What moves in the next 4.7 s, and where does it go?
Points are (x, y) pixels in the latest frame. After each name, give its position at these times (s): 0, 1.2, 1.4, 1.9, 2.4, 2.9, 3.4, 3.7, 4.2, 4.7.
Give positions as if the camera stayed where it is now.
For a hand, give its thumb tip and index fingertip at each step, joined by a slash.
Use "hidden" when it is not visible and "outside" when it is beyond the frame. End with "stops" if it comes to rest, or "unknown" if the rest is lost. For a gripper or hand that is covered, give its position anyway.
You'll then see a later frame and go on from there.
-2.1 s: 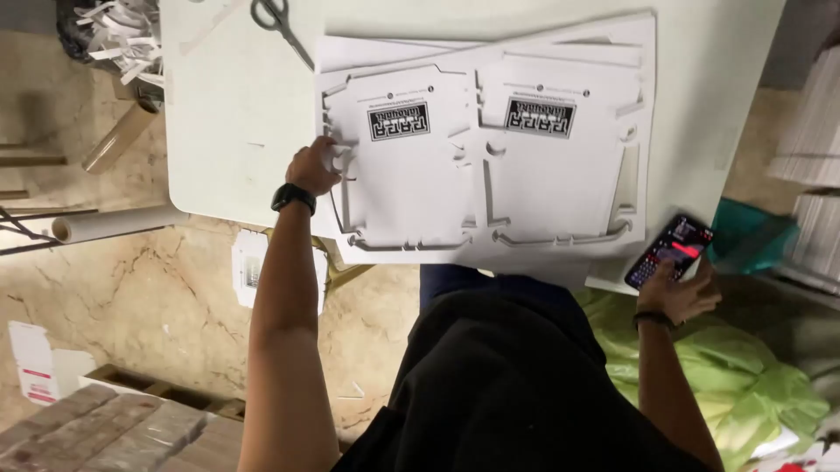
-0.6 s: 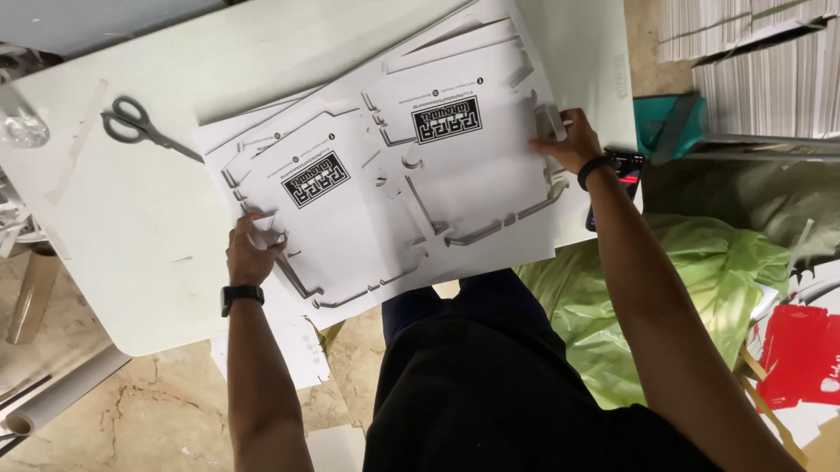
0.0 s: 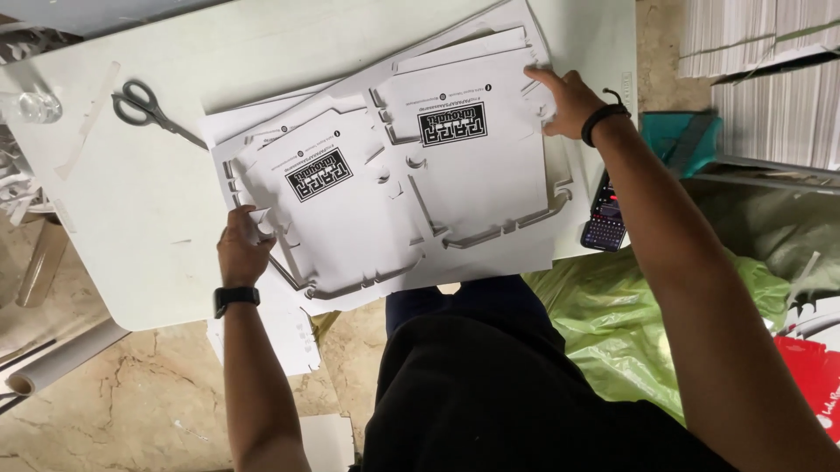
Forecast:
white die-cut cardboard waste frames: (400, 170) (383, 180) (385, 185) (380, 177) (378, 177) (379, 177) (365, 177) (401, 190) (398, 191) (391, 197)
left hand: (270, 239)/(253, 209) (220, 268)/(203, 223) (251, 253)/(232, 218) (239, 252)/(213, 211) (238, 255)/(220, 224) (233, 252)/(214, 209) (172, 314)/(161, 259) (279, 257)/(272, 229) (279, 263)/(264, 235) (251, 289)/(246, 247)
right hand: (548, 130)/(529, 70) (562, 123)/(542, 74) (541, 133)/(519, 97) (540, 118)/(525, 83) (541, 120)/(527, 84) (541, 123)/(520, 85) (624, 115)/(581, 42) (550, 145)/(526, 95) (553, 139)/(533, 105) (574, 144)/(549, 101)

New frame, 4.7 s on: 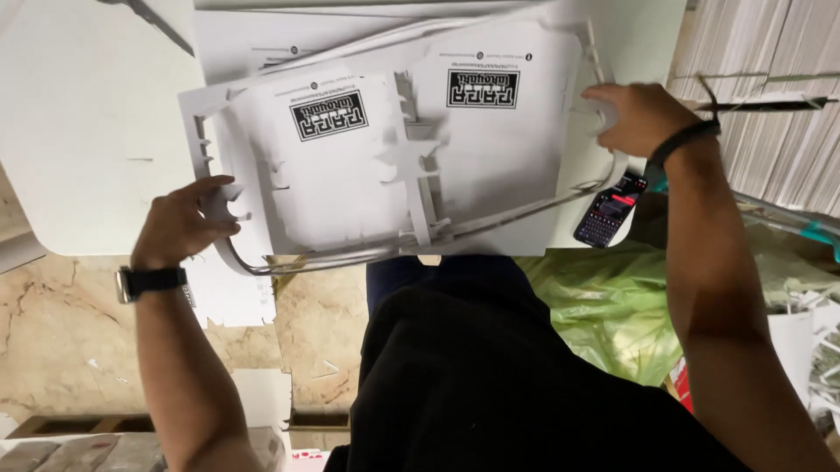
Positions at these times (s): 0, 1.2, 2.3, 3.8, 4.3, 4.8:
left hand: (234, 231)/(232, 183) (259, 198)/(241, 164) (262, 196)/(244, 165) (264, 198)/(248, 167) (265, 198)/(249, 169) (259, 192)/(248, 165)
right hand: (604, 140)/(588, 90) (578, 198)/(581, 190) (576, 199)/(575, 189) (579, 195)/(576, 184) (581, 196)/(573, 181) (580, 196)/(565, 182)

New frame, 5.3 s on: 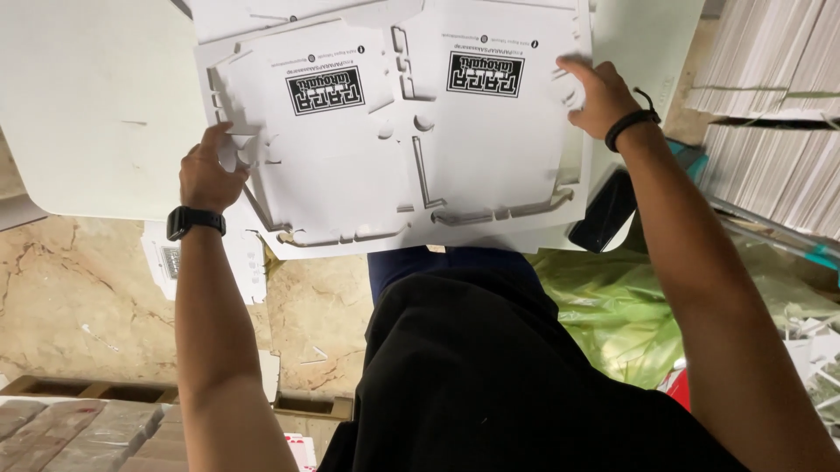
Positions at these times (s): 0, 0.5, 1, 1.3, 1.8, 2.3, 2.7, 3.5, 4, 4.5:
white die-cut cardboard waste frames: (404, 128) (404, 117) (420, 92) (372, 140) (102, 142) (327, 92) (386, 101) (409, 100) (407, 93) (407, 93)
left hand: (239, 166)/(228, 123) (211, 156)/(198, 106) (89, 224)/(60, 158) (104, 242)/(104, 211) (19, 342)/outside (109, 172)/(98, 140) (228, 121)/(219, 92) (258, 138)/(248, 100) (240, 146)/(178, 88) (80, 173)/(37, 159)
right hand: (573, 115)/(561, 62) (600, 88)/(601, 37) unknown

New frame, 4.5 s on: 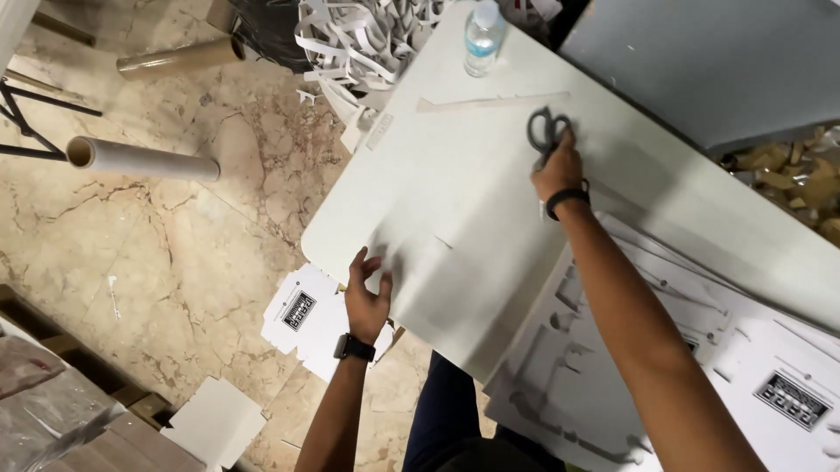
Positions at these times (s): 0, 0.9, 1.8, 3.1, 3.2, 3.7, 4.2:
white die-cut cardboard waste frames: (709, 361) (709, 361) (709, 361) (714, 399) (712, 398) (704, 385) (756, 422)
dark gray scissors: (547, 147) (603, 170) (791, 285) (797, 288) stops
clear water bottle with blue label: (482, 42) (472, 53) (544, 309) hidden hidden hidden hidden
left hand: (387, 275)/(367, 248) (474, 69)/(487, 38) (529, 335)/(519, 319) (691, 306)/(728, 287) (620, 330)/(640, 306) (548, 331)/(568, 308) (645, 441)/(687, 405)
right hand: (539, 166)/(569, 130) (597, 159)/(605, 148) outside (825, 470)/outside (824, 471)/outside outside outside

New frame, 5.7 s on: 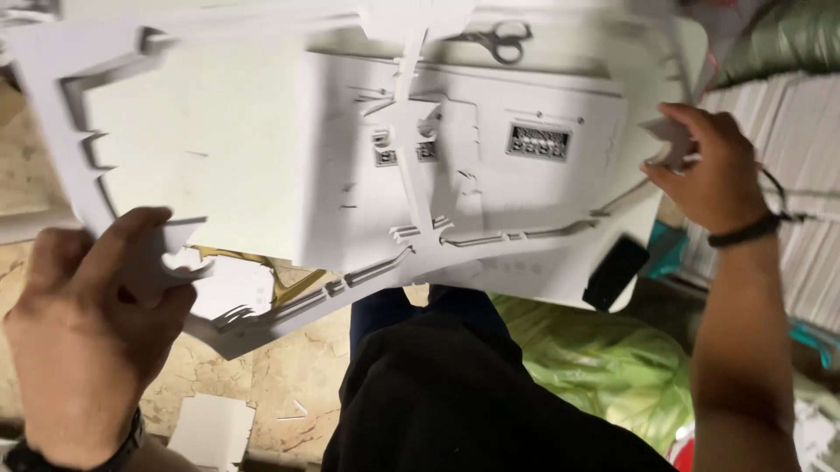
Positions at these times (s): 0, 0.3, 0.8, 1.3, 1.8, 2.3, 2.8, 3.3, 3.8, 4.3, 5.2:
white die-cut cardboard waste frames: (409, 144) (317, 165) (112, 161) (187, 87) (165, 85) (162, 109) stops
white box blanks with black logo: (400, 184) (400, 184) (400, 184) (400, 184) (400, 184) (400, 184) (408, 186) (401, 217) (145, 385) (149, 346) (206, 286)
white box blanks with black logo: (535, 173) (535, 173) (535, 173) (500, 178) (468, 182) (438, 186) (415, 182) (406, 208) (147, 378) (151, 342) (206, 286)
left hand: (170, 280)/(159, 217) (88, 330)/(50, 283) (42, 364)/(0, 332) (179, 226)/(147, 216) (169, 226)/(136, 217) (263, 222)/(245, 202) (365, 244)/(330, 227) (353, 270)/(344, 258) (154, 444)/(155, 442) (137, 392)/(141, 385) (311, 249)/(287, 233)
right hand: (644, 169)/(659, 109) (535, 114)/(521, 61) outside outside outside (426, 143)/(434, 116) (455, 251)/(484, 229) (464, 241)/(484, 221) (370, 276)/(367, 254) (334, 338)/(341, 326) (560, 283)/(584, 276)

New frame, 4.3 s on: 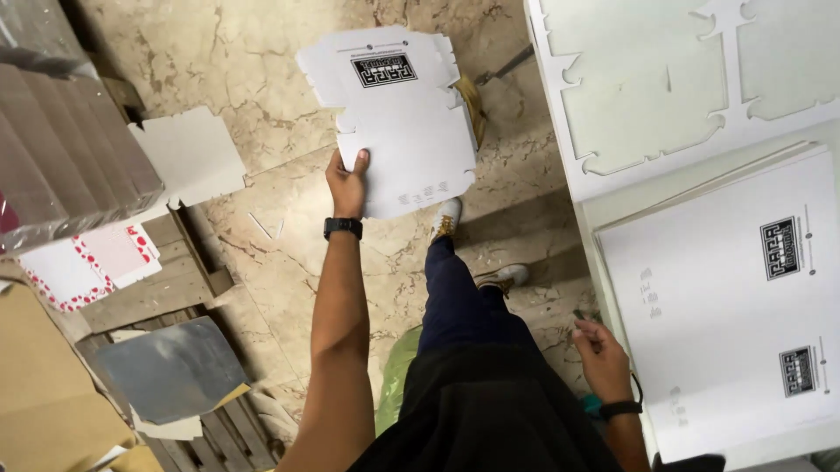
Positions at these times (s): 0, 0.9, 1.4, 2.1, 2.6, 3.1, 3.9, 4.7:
white box blanks with black logo: (396, 121) (435, 117) stops
white box blanks with black logo: (399, 118) (435, 117) stops
large white sheets with two logos: (735, 321) (735, 321) (735, 321) (749, 321) (751, 319) (759, 331) (787, 341) (709, 311)
left hand: (365, 149)/(362, 142) (613, 245)/(623, 217) (593, 242)/(591, 209) (607, 242)/(597, 209) (604, 234)/(593, 212) (634, 239)/(615, 225) (687, 273)/(660, 258) (657, 386)/(616, 357)
right hand: (578, 332)/(576, 323) (670, 448)/(684, 460) (702, 465)/outside (697, 428)/(711, 434) (694, 427)/(708, 432) (701, 430)/(714, 436) (749, 460)/(724, 449) (657, 431)/(672, 434)

